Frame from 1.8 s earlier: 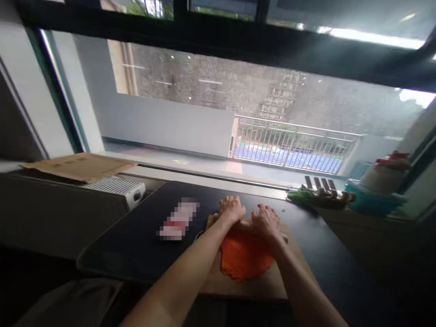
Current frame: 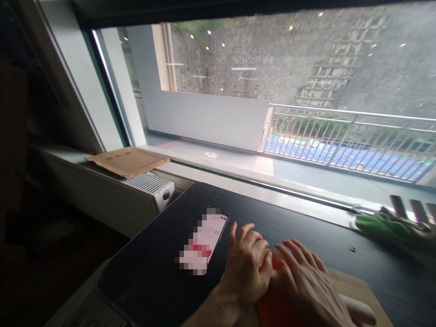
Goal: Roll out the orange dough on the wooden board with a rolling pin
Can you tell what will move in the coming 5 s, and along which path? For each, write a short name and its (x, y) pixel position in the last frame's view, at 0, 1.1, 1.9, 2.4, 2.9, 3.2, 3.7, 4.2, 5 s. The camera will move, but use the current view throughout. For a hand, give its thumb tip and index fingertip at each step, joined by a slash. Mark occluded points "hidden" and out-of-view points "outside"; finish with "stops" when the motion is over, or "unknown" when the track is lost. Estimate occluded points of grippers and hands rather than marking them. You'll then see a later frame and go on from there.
wooden rolling pin: (290, 283) (288, 283) (290, 277) (292, 300) (281, 266) (286, 295) (280, 273) (300, 313) (303, 300)
left hand: (267, 254)/(272, 251) (267, 263)/(275, 261) (284, 247)/(274, 244) (287, 280)/(270, 253) (281, 238)/(268, 227) (276, 258)/(267, 235) (274, 257)/(267, 237) outside/(298, 297) (277, 275)/(280, 269)
right hand: (283, 265)/(275, 249) (286, 265)/(279, 248) (309, 249)/(306, 232) (308, 293)/(303, 269) (306, 262)/(299, 254) (305, 297)/(297, 274) (293, 242)/(289, 234) (325, 297)/(310, 268) (349, 325)/(333, 320)

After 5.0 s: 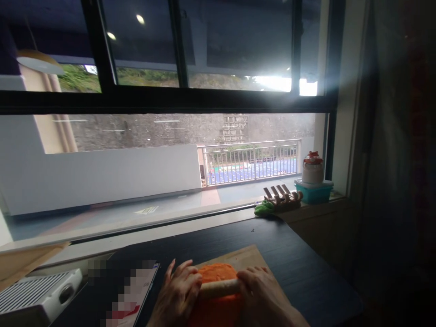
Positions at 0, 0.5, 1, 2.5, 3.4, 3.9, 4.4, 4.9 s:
wooden rolling pin: (220, 288) (227, 281) (217, 299) (232, 277) (231, 277) (234, 275) (229, 284) (238, 272)
left hand: (199, 282)/(206, 279) (228, 238)/(229, 237) (214, 267)/(218, 256) (231, 246)/(231, 242) (231, 250)/(231, 246) (233, 242)/(230, 238) (226, 252)/(224, 244) (236, 234)/(230, 229)

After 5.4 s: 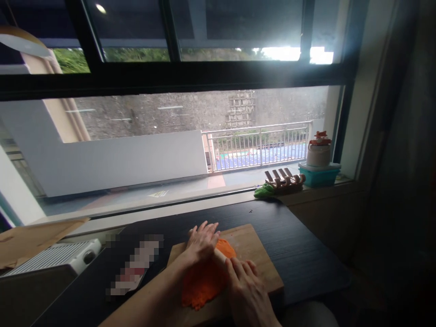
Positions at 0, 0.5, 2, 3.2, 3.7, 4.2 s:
wooden rolling pin: (220, 258) (230, 242) (223, 247) (206, 265) (205, 262) (207, 254)
left hand: (219, 232)/(219, 225) (234, 213)/(229, 210) (220, 223)/(220, 218) (189, 281)/(199, 261) (188, 283)/(199, 261) (198, 240)/(199, 230)
right hand: (237, 279)/(225, 259) (243, 254)/(236, 244) (232, 255)/(225, 248) (220, 240)/(219, 234) (217, 237)/(216, 229) (213, 233)/(215, 224)

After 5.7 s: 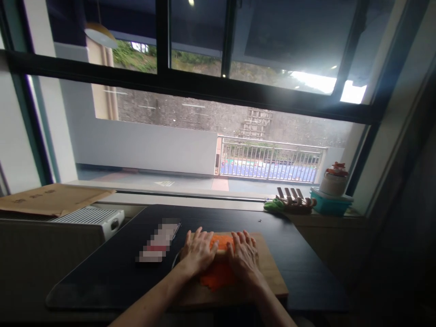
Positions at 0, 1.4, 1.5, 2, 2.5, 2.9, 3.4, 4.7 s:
wooden rolling pin: (221, 255) (222, 248) (223, 243) (223, 240) (222, 249) (223, 238) (223, 248) (223, 245)
left hand: (216, 241)/(212, 233) (216, 228)/(214, 223) (216, 221)/(214, 218) (217, 222)/(211, 217) (215, 231)/(210, 225) (218, 213)/(212, 214) (216, 231)/(210, 227) (216, 233)/(211, 228)
right hand: (231, 243)/(232, 233) (232, 234)/(234, 230) (232, 226)/(234, 224) (233, 224)/(236, 224) (233, 236)/(235, 235) (234, 216)/(236, 217) (234, 234)/(236, 235) (234, 237)/(235, 241)

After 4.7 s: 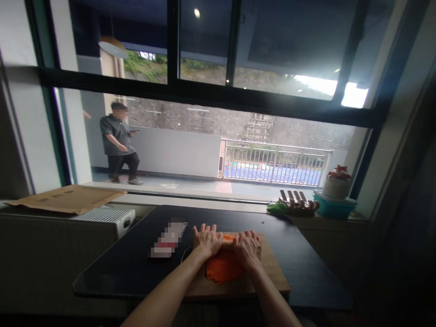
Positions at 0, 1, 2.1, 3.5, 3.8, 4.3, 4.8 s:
wooden rolling pin: (228, 244) (227, 239) (228, 237) (228, 238) (226, 250) (223, 246) (220, 249)
left hand: (221, 232)/(216, 227) (223, 226)/(216, 221) (222, 221)/(217, 216) (223, 225)/(219, 224) (219, 244)/(218, 235) (218, 251)/(217, 240) (208, 257)/(212, 245)
right hand: (239, 237)/(239, 240) (239, 229)/(239, 231) (239, 224)/(240, 227) (239, 230)/(239, 233) (238, 245)/(239, 238) (231, 229)/(234, 229) (227, 228)/(231, 228)

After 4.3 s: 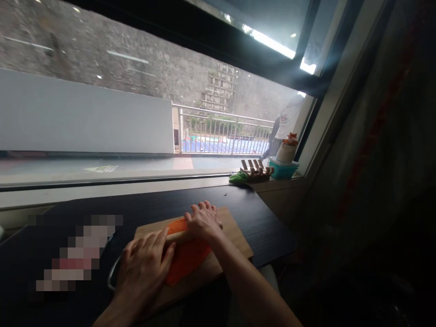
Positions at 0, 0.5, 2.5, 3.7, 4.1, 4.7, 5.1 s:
wooden rolling pin: (176, 238) (173, 243) (168, 249) (181, 278) (159, 265) (165, 276) (157, 265)
left hand: (169, 248)/(168, 234) (154, 261)/(161, 241) (129, 287)/(141, 261) unknown
right hand: (186, 215)/(191, 213) (182, 214)/(187, 212) (171, 216)/(174, 210) (195, 239)/(189, 230) (136, 235)/(142, 222) (158, 245)/(158, 233) (143, 234)/(150, 224)

